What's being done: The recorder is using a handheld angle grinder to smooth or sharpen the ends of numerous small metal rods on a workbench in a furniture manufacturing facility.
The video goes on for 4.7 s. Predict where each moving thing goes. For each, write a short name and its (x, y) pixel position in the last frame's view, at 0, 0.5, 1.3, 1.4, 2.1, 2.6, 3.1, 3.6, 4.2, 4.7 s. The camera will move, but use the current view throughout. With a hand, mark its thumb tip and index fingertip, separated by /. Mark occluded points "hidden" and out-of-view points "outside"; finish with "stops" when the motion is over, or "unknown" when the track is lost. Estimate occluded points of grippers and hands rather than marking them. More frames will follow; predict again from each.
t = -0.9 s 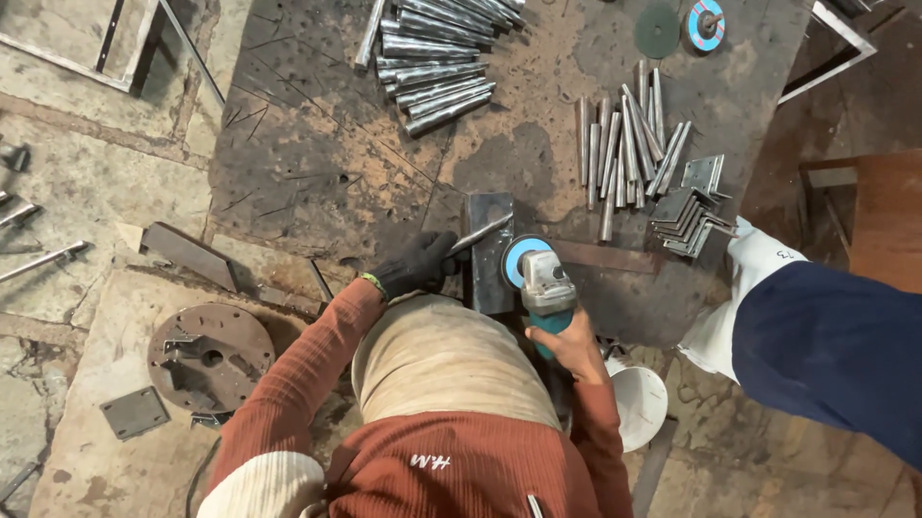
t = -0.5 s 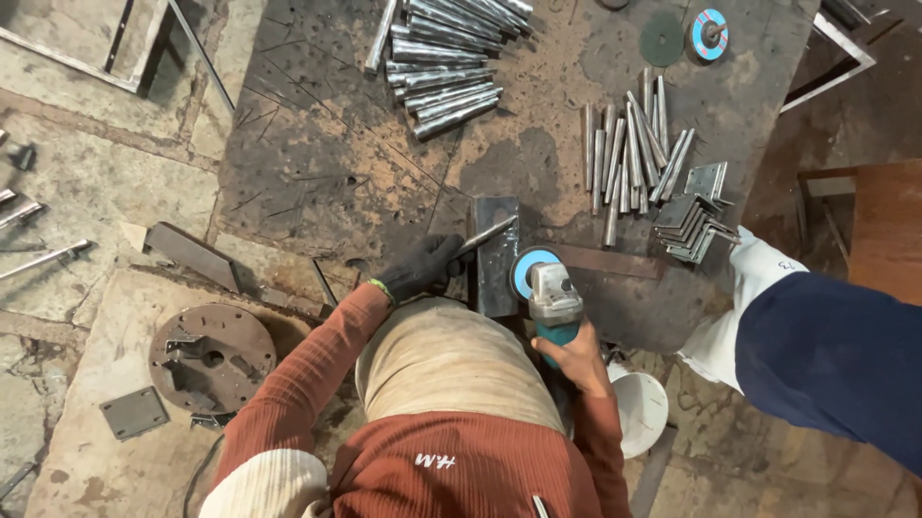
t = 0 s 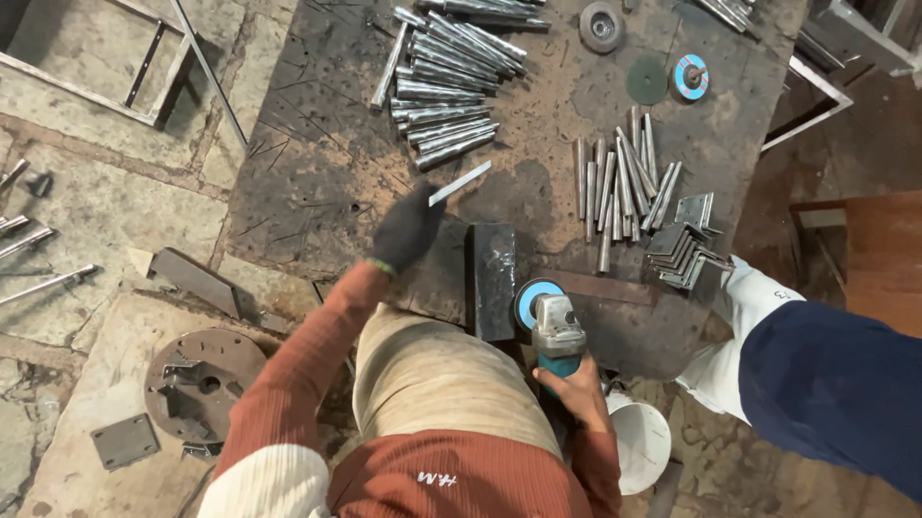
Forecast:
teal angle grinder with blue disc: (556, 332) (564, 342) (600, 273) (605, 263) (543, 290) (517, 297) (512, 301) (553, 248) (543, 230) (537, 236)
left hand: (443, 200)/(437, 191) (431, 107)/(427, 92) (529, 377)/(540, 333) (542, 386)/(544, 340) (542, 348)/(557, 324) (535, 323)/(531, 348) (529, 326)/(528, 348) (539, 339)/(536, 345) (572, 328)/(574, 325) (567, 333)/(579, 319)
right hand: (538, 371)/(550, 347) (543, 373)/(556, 354) (565, 307)/(577, 293) (567, 296)/(579, 284) (533, 326)/(554, 293) (515, 339)/(536, 305) (515, 342)/(533, 303) (533, 290)/(570, 269) (528, 267)/(564, 240) (522, 273)/(556, 246)

